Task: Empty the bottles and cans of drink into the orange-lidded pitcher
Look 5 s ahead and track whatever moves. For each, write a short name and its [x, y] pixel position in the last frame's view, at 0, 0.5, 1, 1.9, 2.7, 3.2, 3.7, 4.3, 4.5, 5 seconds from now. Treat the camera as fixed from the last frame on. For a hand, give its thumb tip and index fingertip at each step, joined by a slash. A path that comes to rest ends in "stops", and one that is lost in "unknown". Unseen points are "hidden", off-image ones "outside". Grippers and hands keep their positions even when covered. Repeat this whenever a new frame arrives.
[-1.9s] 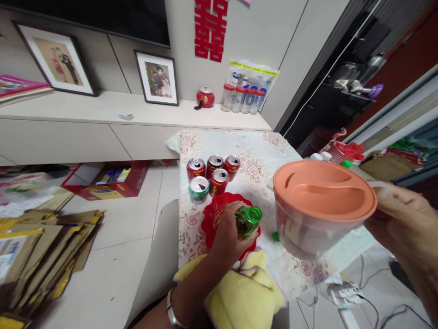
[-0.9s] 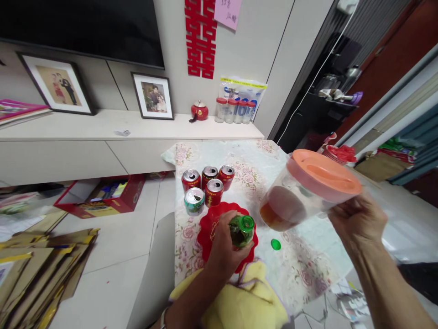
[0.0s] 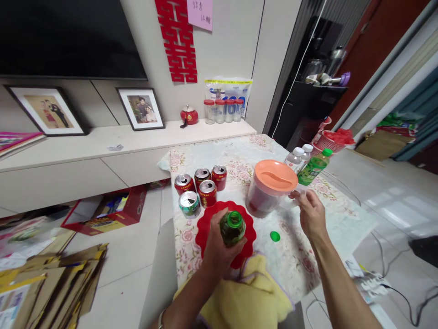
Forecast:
green bottle cap: [274, 236] [275, 240] [265, 244] [237, 218] [238, 215] [232, 222] [237, 218] stops
right hand: [301, 192]/[297, 191] [268, 239]/[270, 232] [259, 247]/[257, 238] [240, 226]/[224, 230] [244, 233]/[230, 233] [242, 228]/[227, 228] [233, 223]/[233, 224] [234, 227]/[228, 214] [242, 225]/[224, 212] [231, 228]/[221, 220]

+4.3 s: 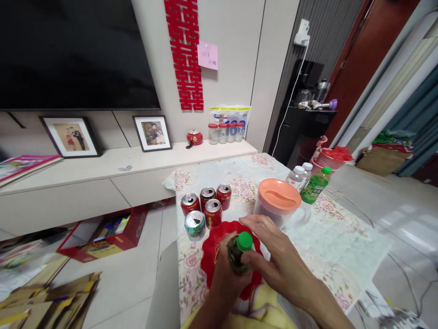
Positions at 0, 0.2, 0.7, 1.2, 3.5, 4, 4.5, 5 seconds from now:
right hand: [242, 247]/[237, 233] [251, 245]/[234, 231] [240, 248]/[229, 240] [239, 247]/[231, 239] [240, 247]/[237, 233] [241, 247]/[238, 233] [237, 246]/[233, 239] [235, 247]/[232, 239]

